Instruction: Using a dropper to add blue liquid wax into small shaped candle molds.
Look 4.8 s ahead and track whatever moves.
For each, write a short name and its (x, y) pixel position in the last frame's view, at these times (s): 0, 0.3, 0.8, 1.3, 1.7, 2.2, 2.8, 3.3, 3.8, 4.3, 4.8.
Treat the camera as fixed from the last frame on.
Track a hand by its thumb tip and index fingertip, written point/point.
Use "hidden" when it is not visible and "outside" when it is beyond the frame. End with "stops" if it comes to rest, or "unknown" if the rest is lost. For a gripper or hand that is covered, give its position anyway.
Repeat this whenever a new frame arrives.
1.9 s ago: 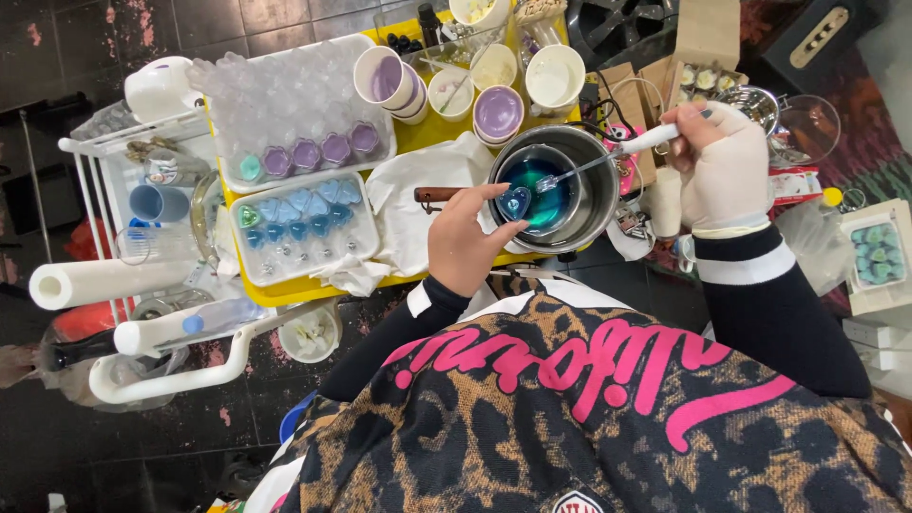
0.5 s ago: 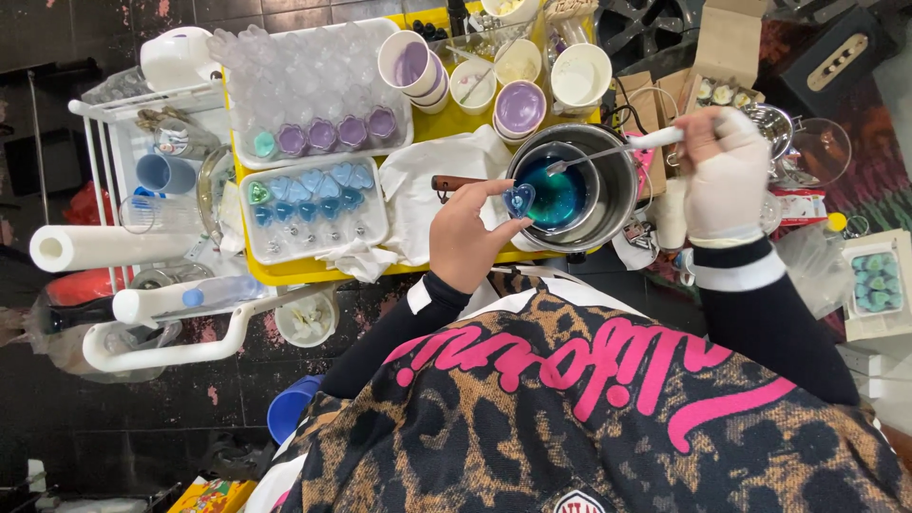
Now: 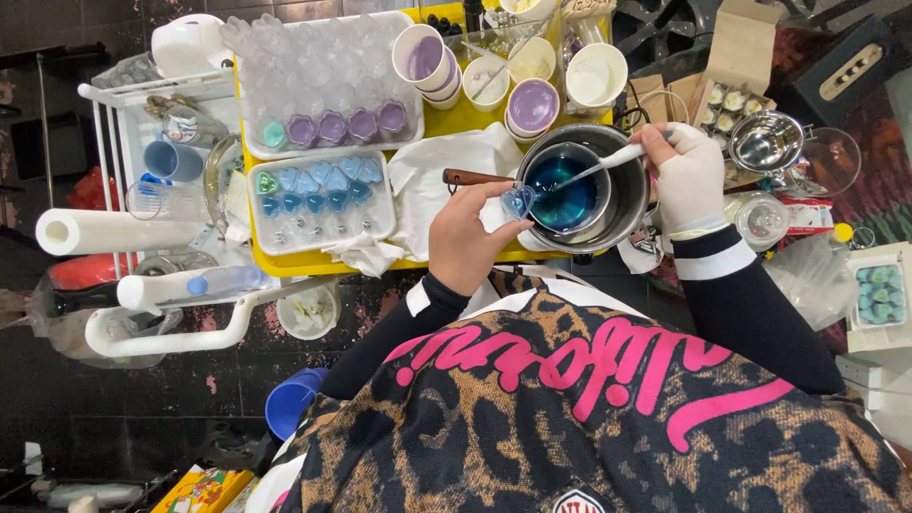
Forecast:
heart-shaped mold with blue wax: (517, 202) (521, 200) (541, 196) (548, 197) (547, 199) (545, 198) (543, 199) (535, 200) (525, 201) (523, 201) (553, 197)
long metal spoon with white handle: (598, 167) (606, 167) (655, 153) (661, 169) (660, 173) (650, 169) (675, 158) (610, 166) (605, 169) (640, 153) (676, 157)
left hand: (527, 225)/(509, 185) (531, 223)/(512, 183) (548, 220)/(532, 182) (557, 221)/(543, 179) (554, 222)/(541, 180) (553, 223)/(540, 180) (550, 223)/(537, 183) (542, 223)/(528, 182) (528, 228)/(520, 181) (522, 231)/(522, 179) (554, 225)/(545, 154)
right hand: (648, 129)/(635, 137) (667, 127)/(654, 131) (731, 115)/(713, 124) (717, 145)/(701, 146) (723, 168)/(711, 168) (712, 151)/(695, 161) (755, 138)/(737, 145) (645, 143)/(634, 146) (660, 132)/(644, 139) (700, 117)/(682, 125) (733, 120)/(713, 130)

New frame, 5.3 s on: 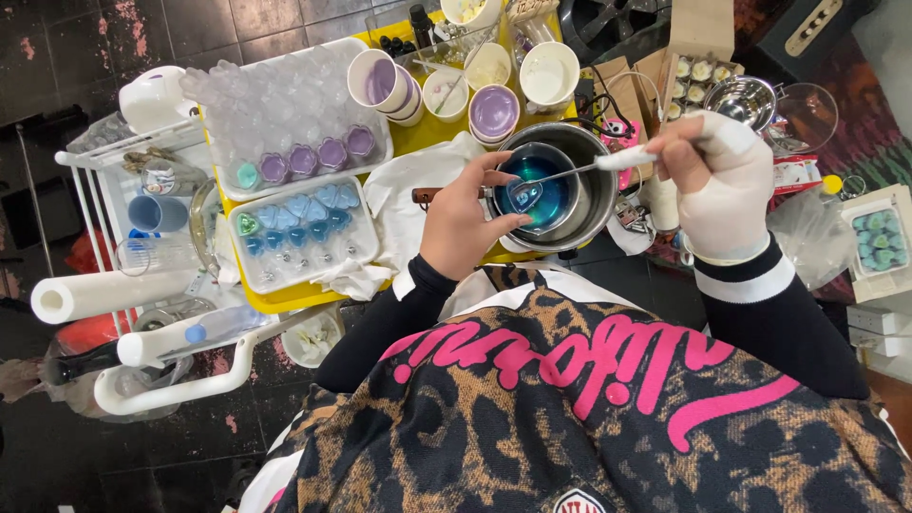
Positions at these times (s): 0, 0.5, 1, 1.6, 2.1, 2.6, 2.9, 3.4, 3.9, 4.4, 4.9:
heart-shaped mold with blue wax: (523, 195) (515, 197) (485, 207) (401, 234) (374, 228) (363, 216) (368, 221) (361, 231) (365, 213) (371, 213) (390, 209)
long metal spoon with white handle: (589, 167) (594, 167) (568, 178) (524, 188) (530, 153) stops
left hand: (525, 221)/(502, 154) (519, 223)/(498, 155) (492, 234)/(474, 186) (415, 255)/(389, 221) (390, 246)/(360, 214) (370, 242)/(311, 173) (370, 248)/(315, 158) (368, 253)/(312, 158) (356, 254)/(340, 230) (366, 286)/(374, 275) (334, 276)/(333, 263)
right hand: (666, 139)/(658, 154) (684, 125)/(669, 136) (634, 128)/(623, 136) (591, 131)/(585, 130) (691, 43)/(688, 46) (439, 228)/(427, 199) (388, 247)/(355, 197) (382, 245)/(338, 220) (389, 226)/(349, 204) (384, 231)/(361, 201) (395, 229)/(383, 195)

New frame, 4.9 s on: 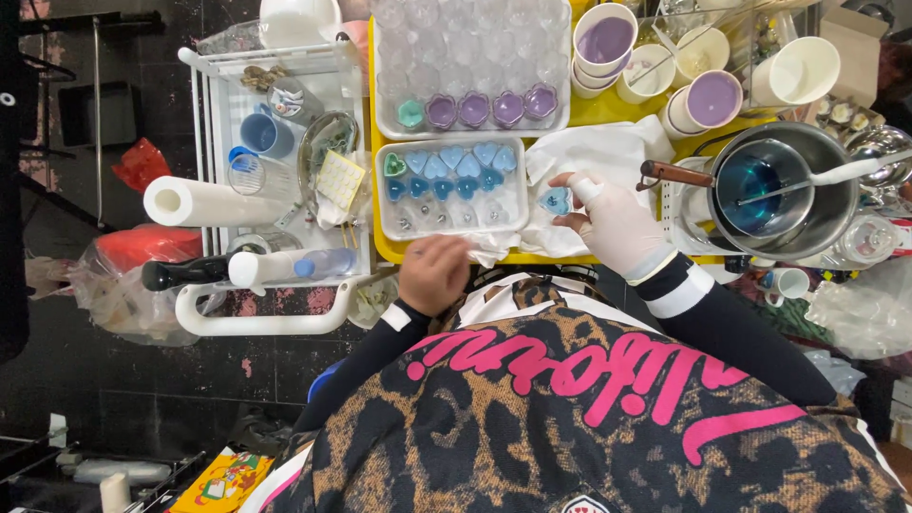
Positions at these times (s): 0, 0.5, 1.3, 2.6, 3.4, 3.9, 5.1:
heart-shaped mold with blue wax: (556, 201) (557, 207) (561, 210) (587, 212) (596, 209) (585, 213) (604, 224)
small clear mold with wick tab: (405, 224) (405, 224) (412, 215) (517, 210) hidden hidden hidden
left hand: (463, 256)/(470, 244) (420, 230)/(404, 207) (416, 226)/(410, 200) (504, 220)/(516, 193) (452, 219)/(448, 206) (437, 217)/(430, 215) (507, 177)/(503, 177)
right hand: (555, 223)/(553, 185) (558, 229)/(557, 192) (561, 233)/(560, 196) (582, 233)/(593, 196) (591, 231)/(603, 194) (581, 234)/(592, 198) (598, 242)/(608, 208)

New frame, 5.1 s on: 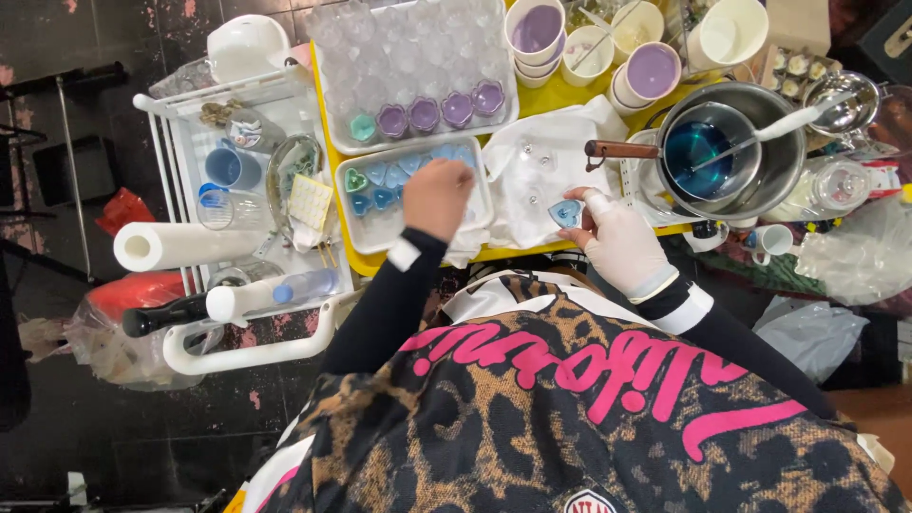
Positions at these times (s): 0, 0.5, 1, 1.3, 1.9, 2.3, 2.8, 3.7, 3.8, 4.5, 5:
heart-shaped mold with blue wax: (566, 214) (554, 211) (555, 216) (564, 220) (579, 219) (539, 210) (448, 207) (409, 212) stops
left hand: (469, 180)/(465, 180) (441, 232)/(452, 219) (451, 228)/(457, 230) (454, 223)/(460, 226) (524, 181)/(526, 184) (473, 194)/(474, 190) (417, 233)/(413, 231) (403, 217)/(403, 220) (399, 218)/(399, 219) (398, 234)/(397, 235) (397, 232)/(395, 232)
right hand: (563, 233)/(568, 197) (555, 231)/(562, 194) (556, 236)/(562, 201) (562, 239)/(567, 204) (575, 239)/(579, 206) (539, 231)/(540, 196) (457, 226)/(451, 193) (424, 225)/(414, 197) (423, 225)/(412, 196) (419, 222)/(408, 195) (431, 219)/(413, 197)

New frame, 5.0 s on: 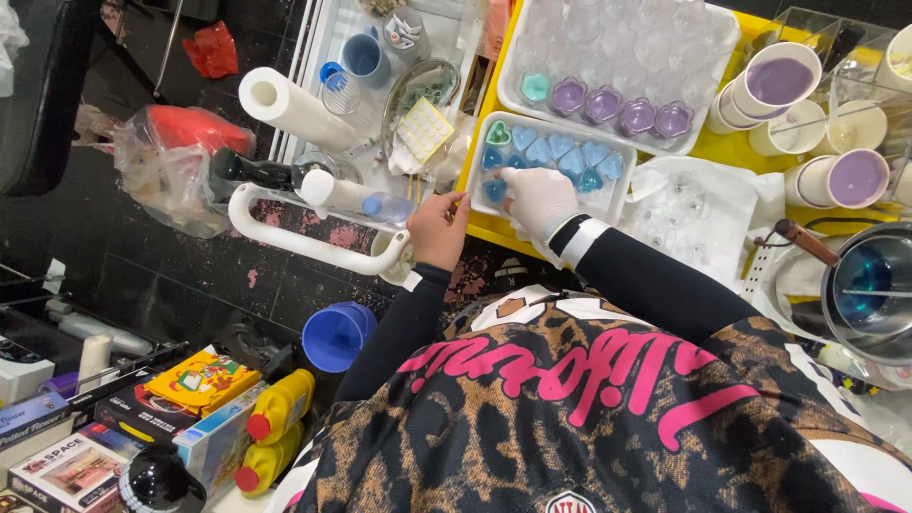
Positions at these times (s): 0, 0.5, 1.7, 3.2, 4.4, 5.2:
left hand: (469, 200)/(465, 198) (468, 200)/(463, 199) (473, 209)/(475, 194) (480, 208)/(472, 193) (594, 172)/(594, 166) (562, 208)/(557, 204)
right hand: (504, 204)/(497, 175) (497, 197)/(504, 180) (507, 203)/(502, 186) (512, 210)/(501, 195) (748, 216)/(742, 211) (730, 84)/(728, 85)

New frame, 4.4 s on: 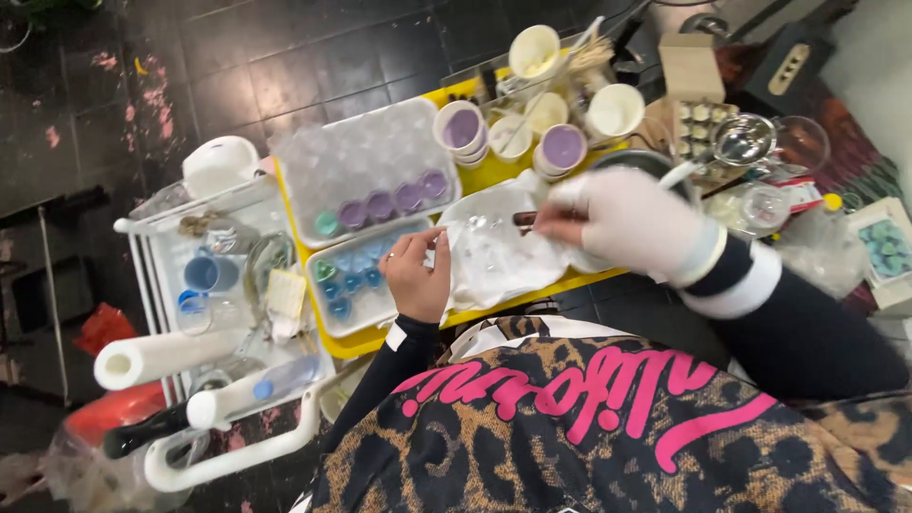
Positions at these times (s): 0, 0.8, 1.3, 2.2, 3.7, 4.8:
thin clear stick: hidden hidden hidden (470, 206) (432, 242) (412, 245)
left hand: (445, 239)/(444, 233) (446, 274)/(443, 271) (443, 265)/(437, 264) (490, 229)/(478, 221) (415, 326)/(405, 313) (415, 323)/(408, 311)
right hand: (543, 235)/(544, 230) (537, 107)/(537, 108) (544, 105)/(546, 108) (471, 224)/(482, 207) (470, 233)/(469, 236) (442, 234)/(446, 234)

